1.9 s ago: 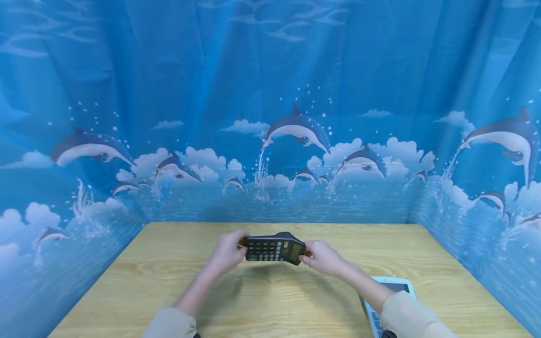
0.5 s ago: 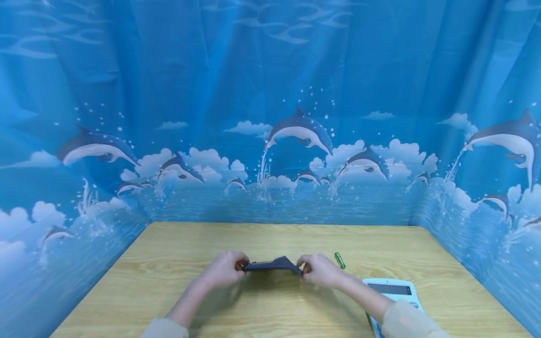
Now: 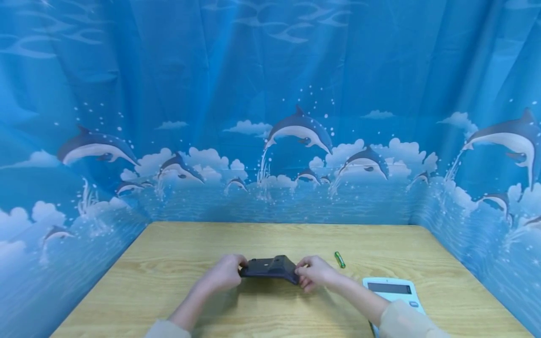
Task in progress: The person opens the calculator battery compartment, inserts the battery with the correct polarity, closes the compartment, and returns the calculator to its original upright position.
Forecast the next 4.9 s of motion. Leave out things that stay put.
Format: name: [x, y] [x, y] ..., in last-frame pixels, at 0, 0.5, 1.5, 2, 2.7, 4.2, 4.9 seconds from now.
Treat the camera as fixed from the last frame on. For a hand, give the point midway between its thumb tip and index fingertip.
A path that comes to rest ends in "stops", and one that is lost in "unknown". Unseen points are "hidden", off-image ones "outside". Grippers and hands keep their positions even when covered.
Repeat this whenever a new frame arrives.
black calculator: [270, 269] [274, 273] [275, 280] stops
black battery cover: [280, 260] [280, 260] [280, 260] [280, 260] [282, 281] [286, 274] [285, 273]
left hand: [241, 276] [253, 279] [253, 292] [257, 296] stops
right hand: [296, 273] [294, 273] [295, 280] [292, 272] [282, 276] [286, 272] [288, 271]

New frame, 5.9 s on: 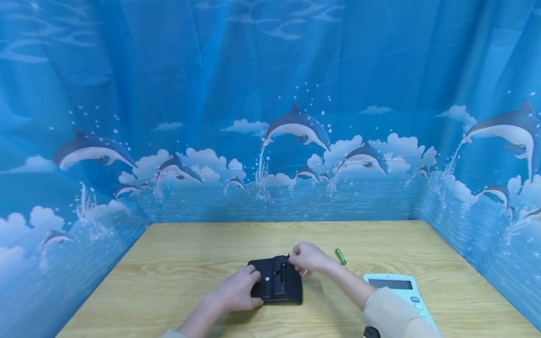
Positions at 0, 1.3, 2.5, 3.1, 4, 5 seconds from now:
black battery cover: [290, 258] hidden [321, 260] stops
green battery: [341, 256] [341, 256] [341, 256] [340, 252] [338, 246] [316, 247]
right hand: [291, 264] [318, 256] [335, 249] [339, 254] [342, 250] [321, 248]

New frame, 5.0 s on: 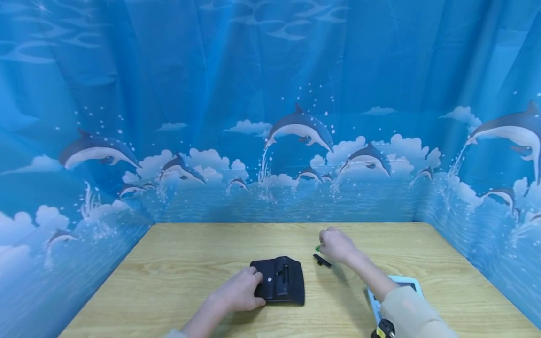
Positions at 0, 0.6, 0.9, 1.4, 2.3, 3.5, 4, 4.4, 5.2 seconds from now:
green battery: [319, 248] [307, 253] [299, 258] [290, 266] [287, 272] stops
right hand: [323, 249] [307, 254] [299, 259] [289, 265] [284, 268] stops

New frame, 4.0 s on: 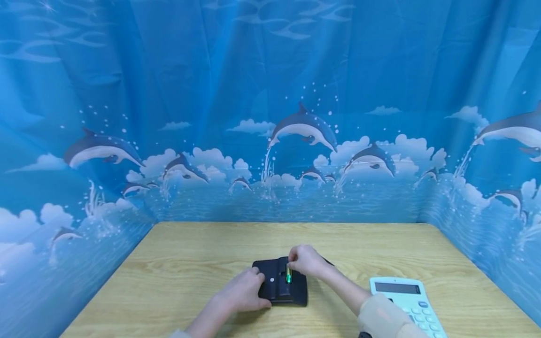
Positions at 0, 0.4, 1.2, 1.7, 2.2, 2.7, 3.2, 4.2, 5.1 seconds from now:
right hand: [288, 267] [289, 268] [288, 268] [289, 269] [289, 269] [289, 269] [288, 271] [288, 273] [304, 256]

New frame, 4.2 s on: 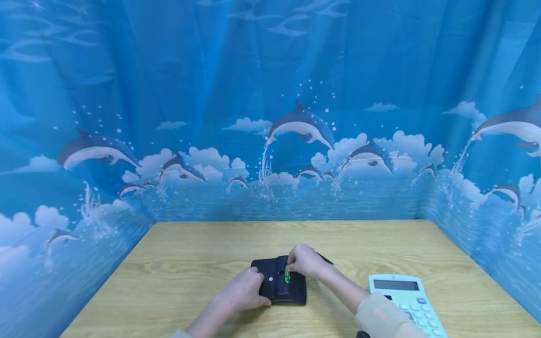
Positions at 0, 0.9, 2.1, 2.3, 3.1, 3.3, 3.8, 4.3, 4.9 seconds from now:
black battery cover: [326, 260] [326, 260] [317, 260] [317, 261] [315, 267] [310, 269] [296, 262] [290, 262] [290, 266]
right hand: [287, 271] [302, 254] [323, 262] [321, 262] [311, 262] [306, 262] [295, 267] [287, 267] [283, 269]

